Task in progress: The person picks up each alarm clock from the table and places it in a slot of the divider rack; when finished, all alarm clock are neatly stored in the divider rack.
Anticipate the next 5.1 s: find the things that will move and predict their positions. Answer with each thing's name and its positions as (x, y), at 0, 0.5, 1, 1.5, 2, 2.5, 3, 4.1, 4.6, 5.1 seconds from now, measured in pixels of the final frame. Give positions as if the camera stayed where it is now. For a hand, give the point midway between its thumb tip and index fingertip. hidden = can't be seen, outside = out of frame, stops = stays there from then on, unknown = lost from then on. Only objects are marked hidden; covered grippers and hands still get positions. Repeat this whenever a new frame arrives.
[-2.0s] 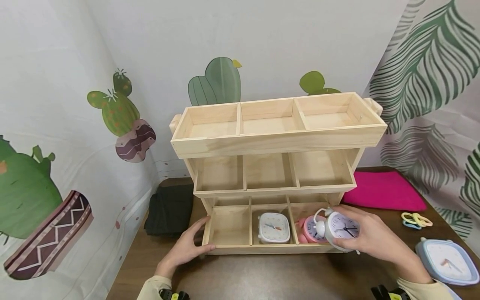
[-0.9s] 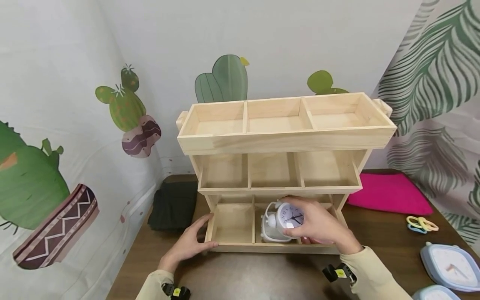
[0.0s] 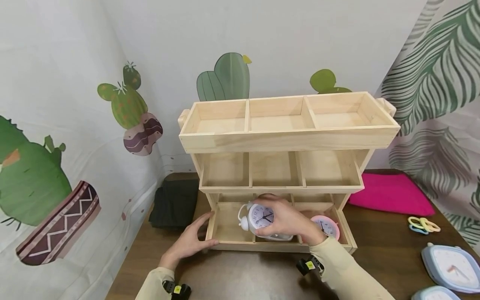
white round twin-bell alarm clock: (260, 217) (246, 220) (235, 222) (231, 223) (232, 223) (232, 224) (232, 225) (233, 226) (234, 227) (237, 228)
right hand: (253, 219) (239, 221) (230, 223) (225, 224) (227, 223) (227, 225) (227, 227) (228, 231) (229, 231) (238, 227)

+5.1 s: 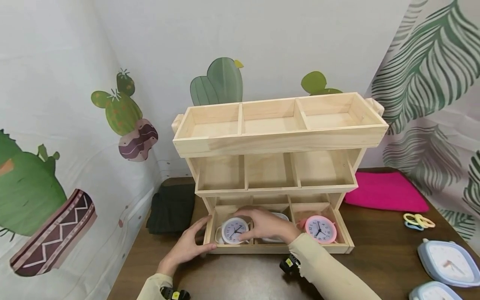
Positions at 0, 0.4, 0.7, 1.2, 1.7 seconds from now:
right hand: (236, 230) (250, 227) (263, 228) (289, 228) (315, 232)

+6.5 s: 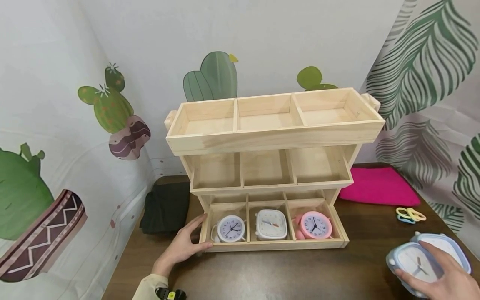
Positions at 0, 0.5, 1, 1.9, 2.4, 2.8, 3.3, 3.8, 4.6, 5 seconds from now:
light blue square alarm clock: (415, 266) (408, 247) (393, 230) (374, 203) (358, 183) (341, 174) (327, 164) (318, 161) (312, 162) (311, 164)
right hand: (414, 254) (403, 240) (388, 223) (368, 201) (351, 184) (335, 175) (323, 166) (314, 160) (305, 161) (305, 163)

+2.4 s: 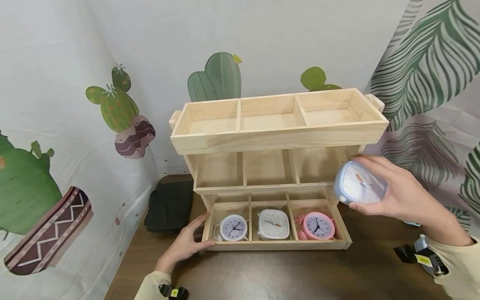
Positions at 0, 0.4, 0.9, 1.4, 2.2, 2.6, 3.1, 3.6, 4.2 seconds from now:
light blue square alarm clock: (361, 184) (344, 175) (330, 165) (321, 162) (315, 163) (314, 164) (314, 165) (315, 165) (318, 166)
right hand: (354, 185) (337, 175) (326, 167) (317, 160) (308, 162) (308, 163) (309, 164) (310, 165) (316, 164)

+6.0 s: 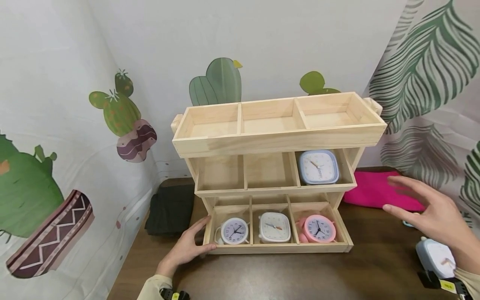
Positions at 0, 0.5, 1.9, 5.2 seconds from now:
right hand: (388, 194) (406, 204) (447, 231) (448, 257)

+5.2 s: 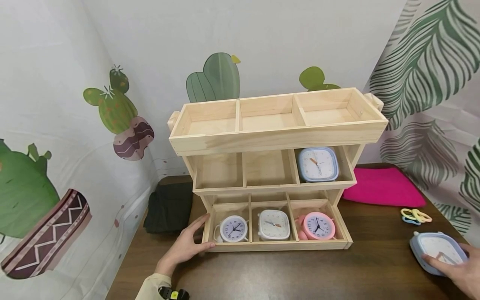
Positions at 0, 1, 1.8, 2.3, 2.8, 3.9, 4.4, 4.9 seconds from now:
light blue square alarm clock with white knobs: (439, 253) (422, 234) (404, 220) (386, 210) (371, 203) (333, 183) (312, 174) (294, 169)
right hand: (447, 254) (426, 231) (406, 217) (388, 209) (372, 203) (338, 183) (314, 174) (297, 168)

